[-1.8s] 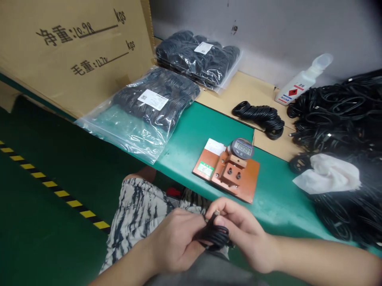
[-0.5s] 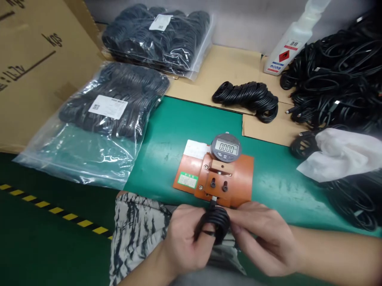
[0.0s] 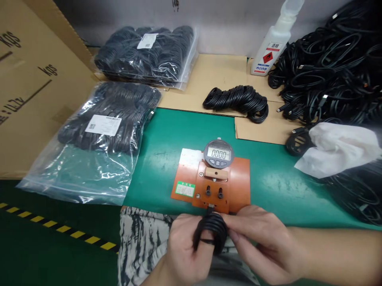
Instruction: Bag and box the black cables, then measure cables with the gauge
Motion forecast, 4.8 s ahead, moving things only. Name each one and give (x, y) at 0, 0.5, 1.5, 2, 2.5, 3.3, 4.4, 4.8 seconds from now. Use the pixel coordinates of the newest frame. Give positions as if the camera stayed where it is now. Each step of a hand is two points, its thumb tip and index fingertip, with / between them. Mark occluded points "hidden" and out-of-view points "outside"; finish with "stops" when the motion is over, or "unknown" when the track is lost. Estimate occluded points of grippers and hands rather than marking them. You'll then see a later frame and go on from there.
coiled black cable: (211, 231) (212, 228) (215, 228) (211, 227) (211, 225) (210, 228) (213, 239) (213, 238)
left hand: (208, 229)/(211, 248) (210, 224)/(216, 247) (217, 223)/(206, 253) (212, 218)/(206, 251) (210, 216)/(207, 248) (209, 215)/(202, 248) (228, 255)/(225, 239) (222, 248)/(223, 243)
right hand: (238, 236)/(211, 222) (236, 234)/(212, 223) (234, 233)/(219, 231) (233, 232)/(220, 231) (231, 232)/(222, 234) (233, 234)/(222, 233) (232, 244)/(224, 245) (231, 241)/(223, 246)

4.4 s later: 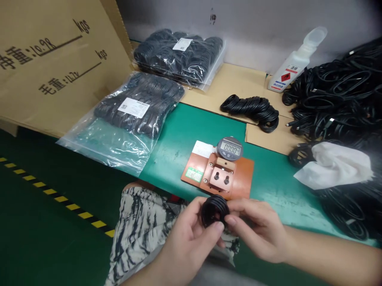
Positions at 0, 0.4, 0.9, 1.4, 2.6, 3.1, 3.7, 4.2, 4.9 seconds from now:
coiled black cable: (215, 213) (215, 213) (215, 217) (219, 220) (210, 220) (230, 265) (234, 268) (221, 260) (219, 224)
left hand: (227, 224)/(225, 215) (221, 221)/(221, 219) (217, 223)/(219, 216) (223, 226)/(224, 233) (211, 220)/(212, 235) (221, 249)/(225, 257) (220, 249)/(223, 253) (215, 246)/(209, 257) (212, 216)/(204, 235)
right hand: (230, 219)/(224, 218) (230, 217)/(223, 219) (221, 226)/(231, 230) (228, 230)/(239, 241) (232, 240)/(219, 216) (244, 242)/(238, 249) (239, 248)/(223, 243) (228, 238)/(215, 241) (233, 228)/(221, 211)

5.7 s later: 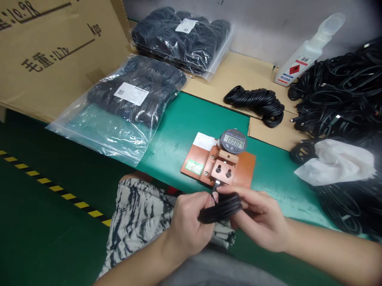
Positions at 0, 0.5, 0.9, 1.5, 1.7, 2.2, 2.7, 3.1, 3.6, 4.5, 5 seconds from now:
coiled black cable: (220, 208) (220, 205) (218, 203) (217, 203) (217, 217) (217, 208) (218, 203) (217, 203) (216, 203) (216, 202) (221, 234)
left hand: (215, 201)/(205, 220) (218, 196)/(209, 217) (216, 197)/(214, 215) (216, 198)/(214, 217) (216, 206)/(207, 228) (215, 200)/(207, 223) (217, 198)/(211, 218) (218, 197)/(214, 216) (218, 198)/(210, 218) (215, 198)/(208, 219) (227, 241)/(220, 243)
right hand: (231, 209)/(219, 193) (232, 206)/(226, 193) (230, 208)/(225, 192) (230, 208)/(224, 193) (231, 219)/(222, 202) (229, 211)/(220, 191) (229, 209)/(221, 190) (229, 209)/(221, 191) (228, 209)/(221, 191) (228, 211)/(222, 194) (233, 239)/(227, 232)

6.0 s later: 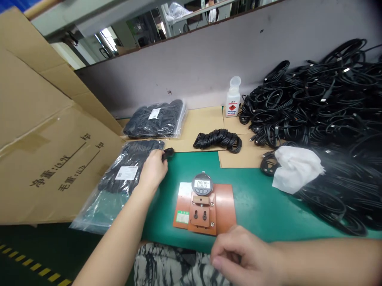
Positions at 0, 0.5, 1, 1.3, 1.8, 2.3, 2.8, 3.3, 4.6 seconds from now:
coiled black cable: (168, 153) (170, 160) stops
coiled black cable: hidden hidden (189, 140) (177, 218) (207, 268) (207, 280) (203, 265) (199, 259) (199, 272)
left hand: (165, 159)/(167, 154) (175, 160)/(175, 155) (190, 145)/(190, 146) (168, 232)/(174, 227) (211, 281)/(210, 270) outside/(217, 281) outside/(205, 262) (199, 284)/(200, 256) outside/(186, 247)
right hand: (217, 267)/(221, 277) (217, 270)/(219, 281) (216, 269)/(220, 279) (216, 266)/(210, 261) (216, 280)/(215, 283) (216, 285)/(226, 284) (220, 264)/(211, 263) (218, 260)/(200, 252) (214, 265)/(200, 258)

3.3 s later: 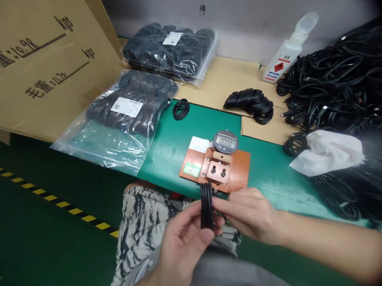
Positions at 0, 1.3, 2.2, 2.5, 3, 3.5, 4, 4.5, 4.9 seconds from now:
coiled black cable: (207, 207) (208, 217) (205, 204) (205, 203) (203, 199) (202, 195) stops
left hand: (207, 226)/(209, 204) (224, 240)/(196, 193) (209, 223)/(198, 182) (209, 224)/(198, 181) (209, 219)/(198, 177) (210, 213)/(196, 173) stops
right hand: (225, 211)/(211, 201) (225, 214)/(210, 206) (221, 200)/(209, 193) (220, 199)/(209, 191) (219, 196)/(208, 187) stops

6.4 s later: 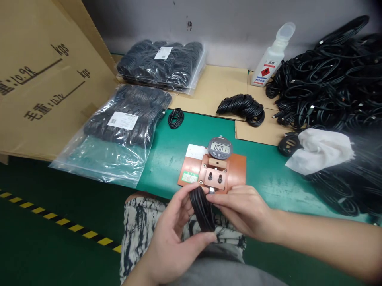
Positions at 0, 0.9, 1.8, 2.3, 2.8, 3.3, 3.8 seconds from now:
coiled black cable: (203, 210) (201, 207) (201, 203) (201, 204) (202, 203) (201, 203) (202, 230)
left hand: (212, 230)/(198, 187) (210, 228)/(197, 185) (212, 223)/(196, 183) (212, 222)/(196, 183) (212, 222)/(197, 183) (212, 223)/(196, 183) (213, 251)/(196, 205)
right hand: (219, 205)/(208, 199) (218, 203)/(207, 196) (219, 201)/(208, 196) (218, 200)/(207, 194) (218, 201)/(208, 195) (218, 201)/(207, 195) (222, 220)/(208, 216)

